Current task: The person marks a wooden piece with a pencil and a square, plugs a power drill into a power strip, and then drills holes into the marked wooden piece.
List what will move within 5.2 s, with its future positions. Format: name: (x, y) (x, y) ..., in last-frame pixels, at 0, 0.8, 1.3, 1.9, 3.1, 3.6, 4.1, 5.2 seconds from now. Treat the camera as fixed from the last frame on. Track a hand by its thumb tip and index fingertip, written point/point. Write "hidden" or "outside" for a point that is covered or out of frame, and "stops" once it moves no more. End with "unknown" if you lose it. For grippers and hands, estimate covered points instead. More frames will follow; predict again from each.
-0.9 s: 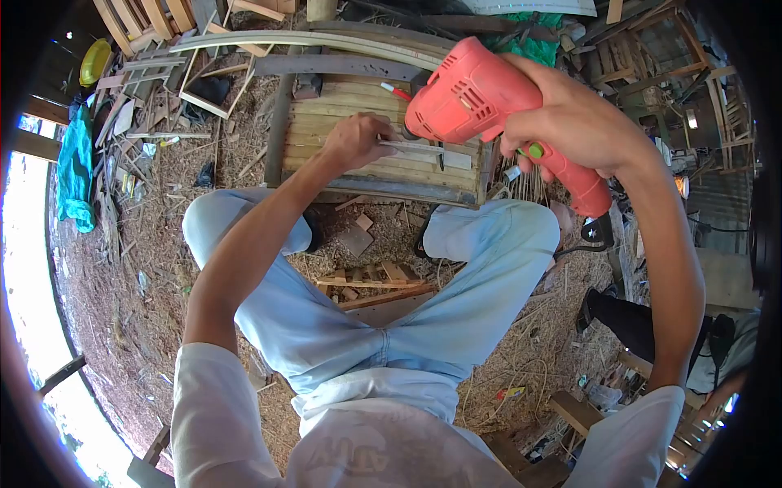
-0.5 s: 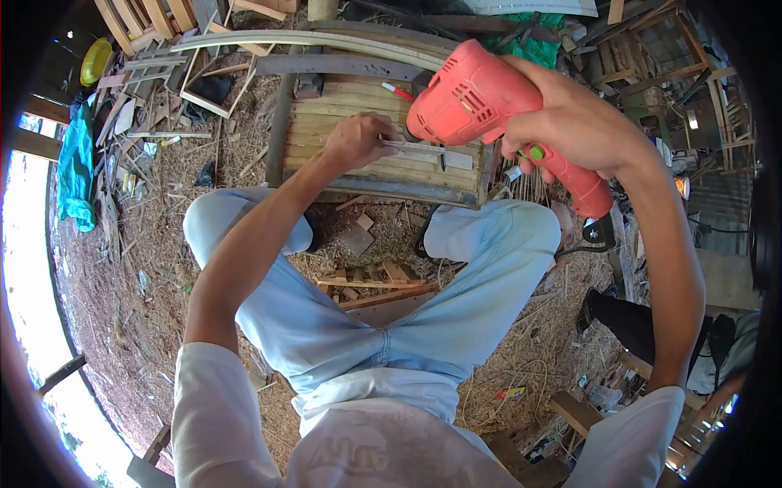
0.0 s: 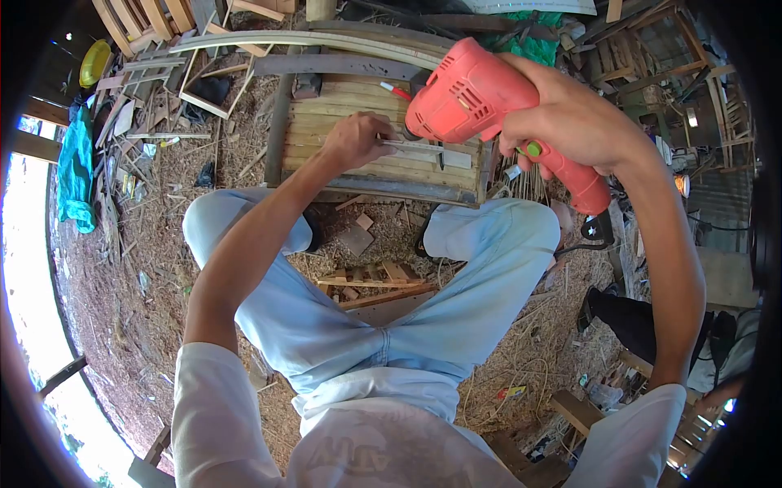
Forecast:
red power drill: (490, 107) (484, 99) (475, 102) (473, 109) (469, 102) (469, 107) (466, 107) (500, 106)
right hand: (511, 136)/(484, 75) (499, 119)/(471, 78) (490, 119)/(466, 83) (492, 134)/(466, 91) (493, 130)/(468, 76) (493, 132)/(465, 79) (488, 133)/(460, 78) (523, 142)/(500, 78)

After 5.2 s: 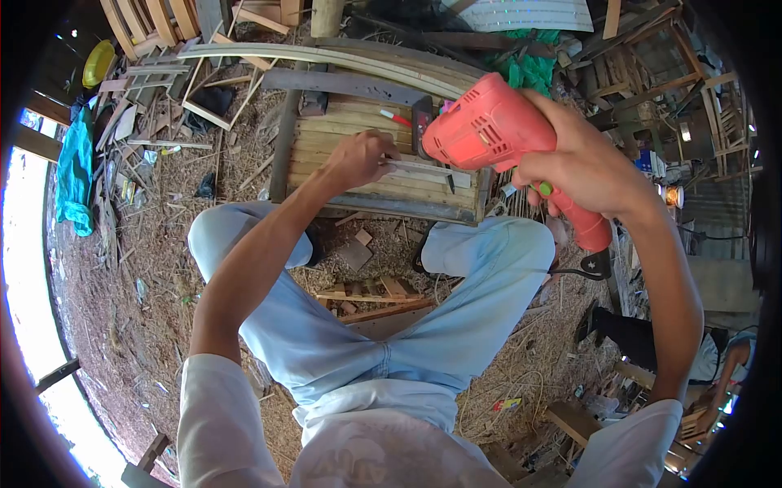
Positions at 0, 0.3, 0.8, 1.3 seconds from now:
red power drill: (503, 134) (500, 135) (519, 145) (516, 149)
right hand: (524, 169)/(504, 106) (521, 170)/(503, 111) (536, 182)/(518, 122) (532, 182)/(512, 123)

